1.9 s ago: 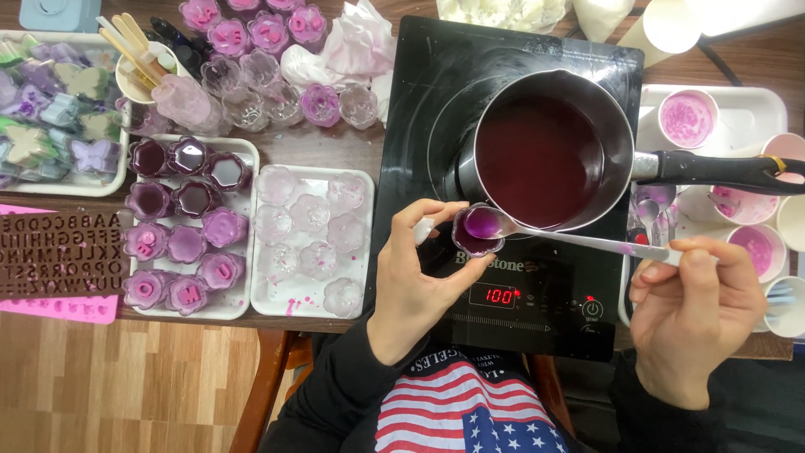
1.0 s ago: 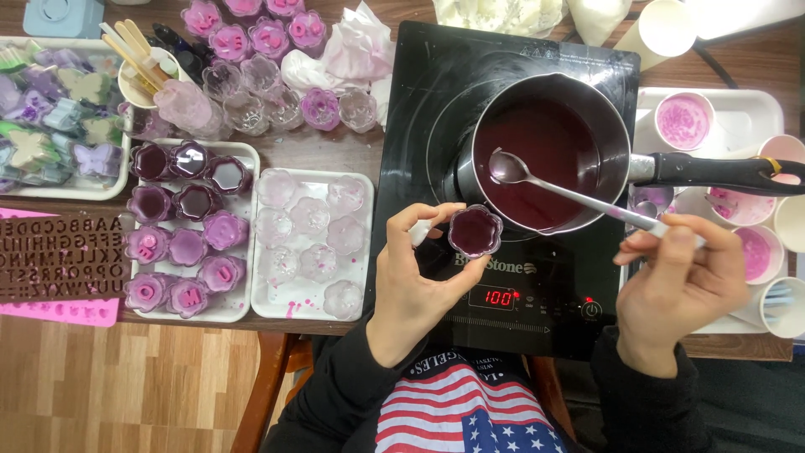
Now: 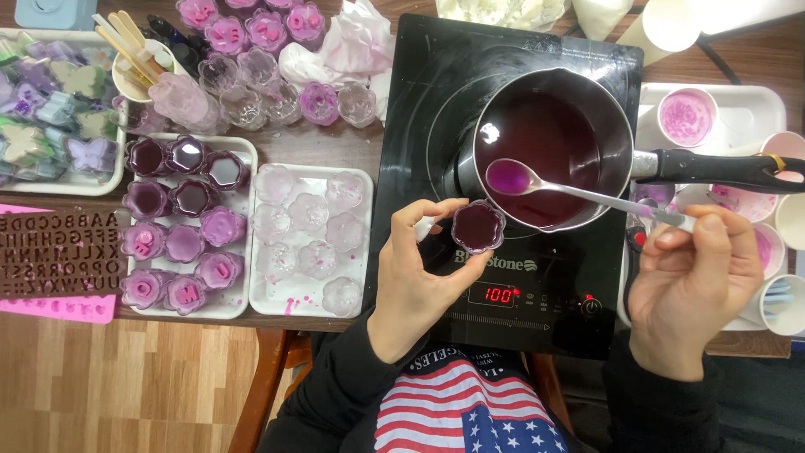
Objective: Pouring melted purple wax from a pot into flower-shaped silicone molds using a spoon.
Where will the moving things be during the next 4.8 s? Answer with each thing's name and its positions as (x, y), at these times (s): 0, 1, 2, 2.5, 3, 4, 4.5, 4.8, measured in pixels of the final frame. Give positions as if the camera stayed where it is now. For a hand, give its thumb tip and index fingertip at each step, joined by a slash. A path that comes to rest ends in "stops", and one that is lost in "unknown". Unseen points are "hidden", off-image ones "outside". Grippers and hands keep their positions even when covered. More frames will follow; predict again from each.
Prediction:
long metal spoon with white handle: (585, 195) (577, 259) (577, 193) (577, 180) (590, 206) (601, 252) (613, 168) (600, 173)
right hand: (709, 222)/(692, 231) (710, 293)/(702, 284) (665, 207)/(651, 214) (685, 204)/(669, 210) (722, 223)/(702, 236) (739, 290)/(728, 282) (743, 207)/(718, 210) (705, 206)/(686, 210)

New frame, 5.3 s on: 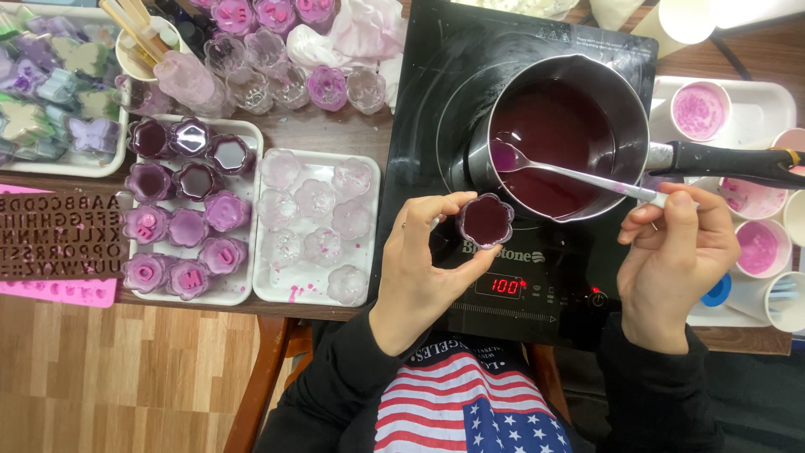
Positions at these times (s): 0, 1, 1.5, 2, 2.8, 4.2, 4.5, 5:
clear flower-shaped mold: (485, 220) (486, 222) (477, 227) (439, 244) (292, 279) stops
left hand: (495, 246)/(458, 206) (496, 248)/(452, 208) (487, 250)/(439, 210) (453, 266)/(395, 226) (326, 291)/(252, 276) (312, 300)/(266, 275) stops
right hand: (683, 193)/(662, 197) (682, 201)/(668, 202) (619, 208)/(630, 206) (522, 243)/(550, 214) (288, 306)/(260, 225) (282, 299)/(264, 245) (286, 298)/(268, 245) (291, 298)/(278, 245)

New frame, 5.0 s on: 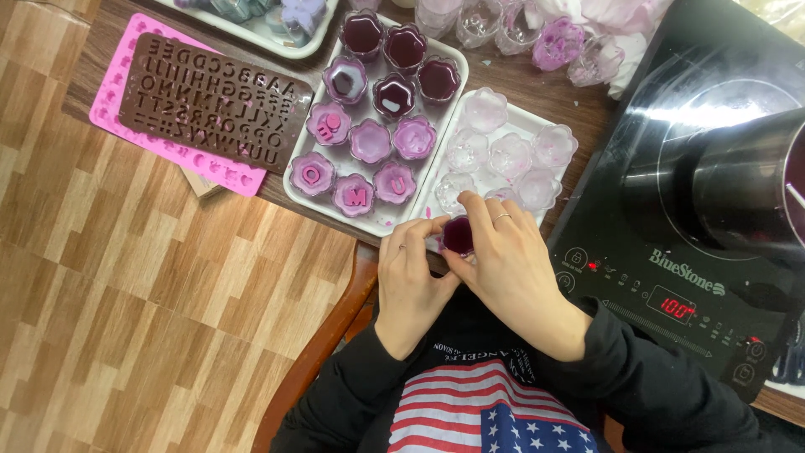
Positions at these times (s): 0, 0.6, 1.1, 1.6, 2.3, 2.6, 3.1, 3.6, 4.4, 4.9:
long metal spoon with white handle: (797, 196) (797, 196) (797, 196) (797, 196) (797, 196) (797, 196) (797, 196) (789, 185) (779, 212) (752, 199)
clear flower-shaped mold: (505, 253) (505, 253) (501, 249) (520, 252) (625, 262) (682, 262) (720, 242) (701, 219) (694, 210) (696, 208)
left hand: (464, 259)/(440, 221) (467, 255)/(445, 221) (463, 251)/(460, 231) (486, 267)/(505, 228) (604, 287)/(619, 227) (678, 287)/(684, 227) (729, 267)/(726, 210) (704, 244)/(707, 183) (698, 234)/(702, 171) (698, 234)/(702, 173)
right hand: (448, 252)/(464, 195) (501, 267)/(519, 212) (491, 266)/(509, 214) (508, 271)/(534, 222) (605, 292)/(678, 242) (690, 292)/(759, 261) outside outside outside outside

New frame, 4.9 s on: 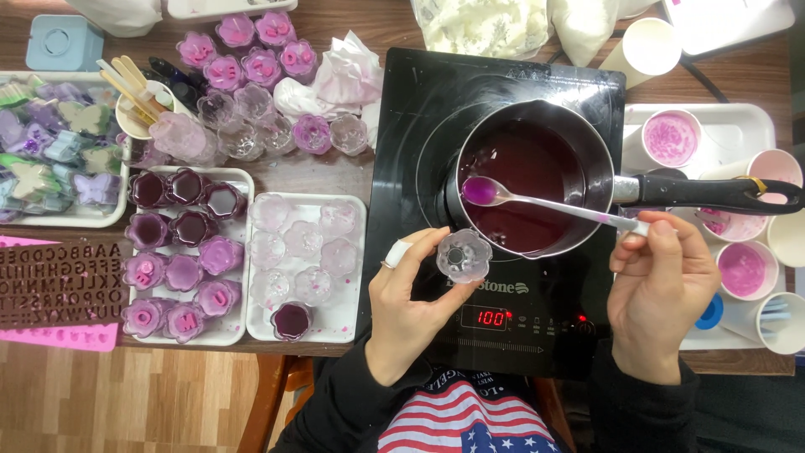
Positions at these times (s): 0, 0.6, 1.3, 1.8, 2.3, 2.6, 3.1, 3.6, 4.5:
long metal spoon with white handle: (557, 206) (581, 239) (565, 285) (577, 216) (554, 217) (562, 213) (578, 242) (565, 283) (572, 225)
right hand: (661, 224)/(645, 223) (700, 252)/(682, 259) (690, 321)/(677, 309) (679, 249)/(661, 244) (650, 236)/(632, 235) (668, 236)/(648, 238) (699, 263)/(681, 268) (686, 298)/(669, 292) (647, 251)/(636, 243)

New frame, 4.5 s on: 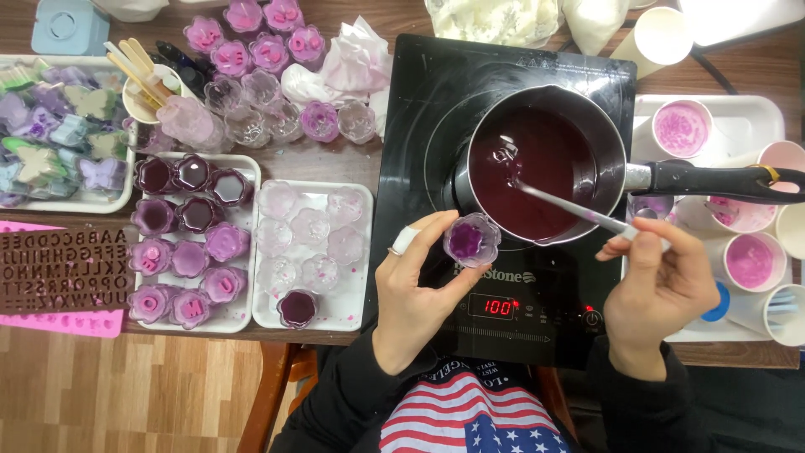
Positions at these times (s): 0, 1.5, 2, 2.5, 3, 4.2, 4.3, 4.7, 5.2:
long metal spoon with white handle: (576, 209) (565, 251) (570, 276) (592, 195) (561, 189) (603, 210) (601, 187) (539, 224) (567, 173)
right hand: (653, 234)/(642, 227) (689, 265)/(671, 272) (692, 323)/(681, 313) (698, 240)/(686, 230) (592, 204)/(594, 193) (637, 215)/(638, 221) (638, 190)/(637, 192) (576, 240)/(571, 226) (591, 186)/(586, 166)

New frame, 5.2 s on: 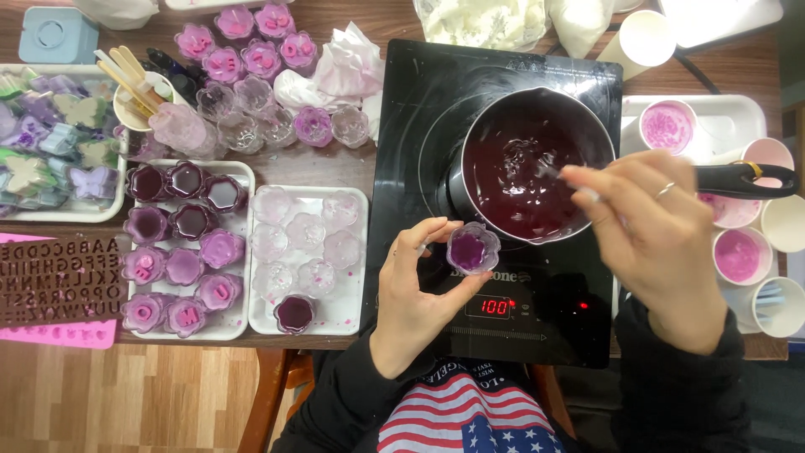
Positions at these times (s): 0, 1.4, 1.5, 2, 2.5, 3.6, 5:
long metal spoon with white handle: (556, 175) (611, 189) (591, 174) (576, 207) (573, 212) (576, 229) (582, 194)
right hand: (580, 186)/(575, 167) (642, 188)/(650, 193) (634, 182)/(636, 176) (626, 212)/(624, 199) (641, 215)/(629, 218) (697, 235)/(680, 242) (684, 215)/(664, 218)

